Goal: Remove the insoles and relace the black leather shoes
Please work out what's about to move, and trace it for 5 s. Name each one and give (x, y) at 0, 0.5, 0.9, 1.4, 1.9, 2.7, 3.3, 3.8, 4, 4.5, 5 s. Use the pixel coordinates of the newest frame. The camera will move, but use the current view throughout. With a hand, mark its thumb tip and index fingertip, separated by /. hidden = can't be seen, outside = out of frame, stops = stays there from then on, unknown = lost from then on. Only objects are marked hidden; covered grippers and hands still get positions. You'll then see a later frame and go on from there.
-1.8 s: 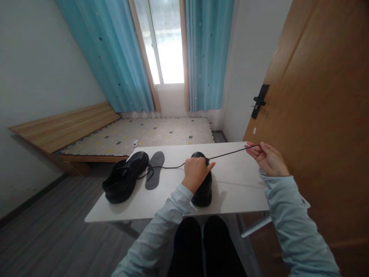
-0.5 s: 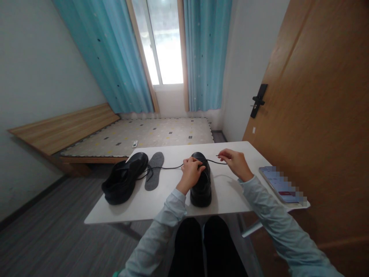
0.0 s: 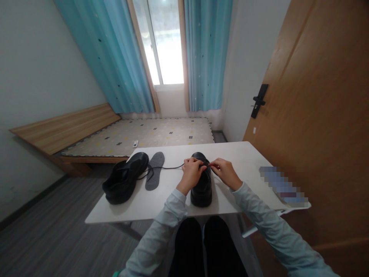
black shoelace: (208, 164) (206, 165) (205, 163) (200, 162) (201, 161) (194, 161) (189, 164) stops
left hand: (205, 167)/(204, 165) (202, 167)/(204, 163) (202, 165)/(202, 163) (194, 158)/(193, 159) (188, 152)/(186, 154) (180, 149)/(182, 148) (184, 166)/(186, 165) (186, 169)/(188, 167) (185, 169)/(188, 169) (189, 166)/(191, 164) (189, 165)/(189, 165)
right hand: (211, 166)/(208, 167) (208, 166)/(207, 164) (205, 164)/(203, 162) (204, 167)/(204, 162) (204, 166)/(207, 160) (208, 163)/(206, 158) (199, 168)/(198, 167) (195, 169)/(194, 167) (195, 168)/(194, 167) (194, 168)/(194, 169) (197, 171)/(197, 171)

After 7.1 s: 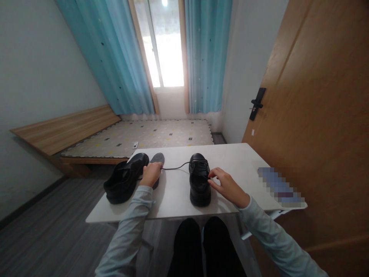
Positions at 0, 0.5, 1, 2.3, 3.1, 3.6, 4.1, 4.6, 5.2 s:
black shoelace: (186, 164) (186, 164) (185, 163) (185, 157) (201, 161) (205, 153) (206, 157) stops
left hand: (160, 170)/(162, 168) (162, 168)/(162, 169) (172, 153)/(173, 153) (176, 138)/(174, 143) (203, 154)/(205, 154) (206, 155)/(208, 150) (200, 157)/(202, 159) (203, 160)/(205, 160) (202, 161)/(203, 161)
right hand: (209, 180)/(209, 180) (210, 180)/(209, 180) (202, 168)/(199, 161) (202, 150)/(200, 149) (208, 159)/(207, 158) (209, 153)/(211, 155) (211, 160)/(214, 161) (209, 160)/(213, 164) (207, 163)/(210, 165)

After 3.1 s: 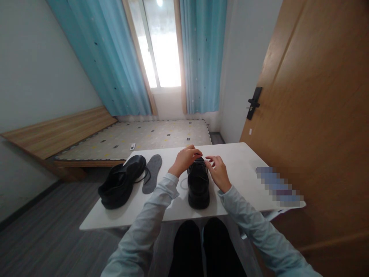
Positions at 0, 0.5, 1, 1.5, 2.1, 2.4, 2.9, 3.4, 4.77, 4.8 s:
black shoelace: (198, 163) (202, 155) (203, 159) (203, 158) (203, 160) (203, 161) (202, 162) (202, 162) (192, 162) (192, 162)
left hand: (200, 156)/(202, 156) (203, 156)/(205, 151) (197, 159)/(199, 161) (200, 162)/(202, 161) (200, 163)/(201, 162) (199, 164)/(201, 162) (198, 165)/(200, 163) (199, 162)/(199, 162) (181, 153)/(178, 155) (181, 153)/(178, 155)
right hand: (205, 161)/(205, 159) (207, 155)/(208, 156) (208, 161)/(211, 162) (206, 162)/(210, 165) (205, 164)/(207, 167) (204, 163)/(208, 169) (202, 164)/(207, 170) (204, 164)/(205, 162) (200, 161)/(202, 164) (200, 162)/(202, 163)

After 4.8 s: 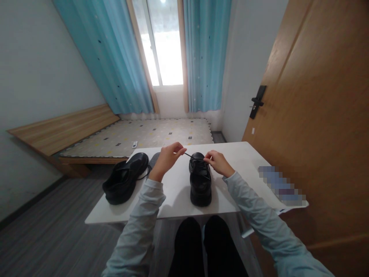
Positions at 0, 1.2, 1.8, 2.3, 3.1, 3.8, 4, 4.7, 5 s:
left hand: (185, 151)/(183, 153) (177, 160)/(180, 162) (178, 149)/(179, 153) (175, 150)/(175, 154) (197, 156)/(197, 153) (197, 159)/(200, 159) (196, 160)/(198, 161) (195, 160)/(195, 157) (194, 160)/(194, 158)
right hand: (204, 159)/(205, 161) (207, 158)/(204, 158) (202, 157)/(204, 159) (204, 156)/(208, 157) (203, 157)/(204, 159) (203, 156)/(203, 159) (201, 158)/(200, 159) (197, 161)/(196, 160) (196, 162)/(193, 160)

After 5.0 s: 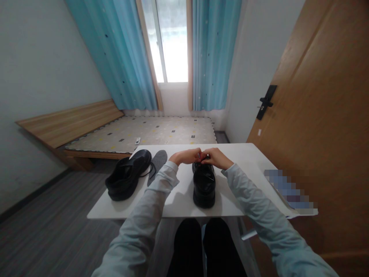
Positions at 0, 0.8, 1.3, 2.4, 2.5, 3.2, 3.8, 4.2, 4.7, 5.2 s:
black shoelace: (202, 162) (204, 163) (204, 162) (198, 162) (198, 162) (199, 164) (204, 164) (208, 166) (212, 168) (212, 165)
left hand: (200, 161)/(201, 158) (204, 162)/(200, 163) (205, 162)/(201, 163) (195, 163)/(192, 163) (196, 163)/(192, 163) (197, 165)/(196, 167) (200, 162)/(199, 163) (204, 162)/(202, 163) (207, 163)/(205, 165) (202, 161)/(201, 163)
right hand: (202, 163)/(200, 161) (204, 165)/(205, 160) (202, 163)/(207, 159) (201, 166)/(199, 165) (201, 166)/(199, 165) (201, 166)/(200, 164) (208, 167)/(208, 167) (218, 170)/(219, 172) (223, 171)/(225, 173) (226, 165)/(228, 168)

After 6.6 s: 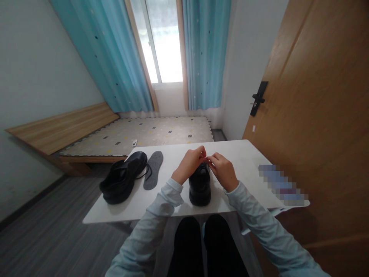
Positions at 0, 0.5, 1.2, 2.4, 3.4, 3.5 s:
black shoelace: (205, 161) (205, 161) (206, 162) (200, 160) (197, 159) (197, 159)
left hand: (205, 159)/(206, 157) (203, 165)/(203, 163) (203, 167)/(204, 165) (196, 167)/(195, 168) (195, 157)/(193, 159) (194, 157)/(192, 159)
right hand: (207, 161)/(206, 162) (208, 162)/(209, 163) (209, 162)/(211, 165) (207, 167)/(203, 164) (198, 156)/(203, 159) (199, 156)/(203, 158)

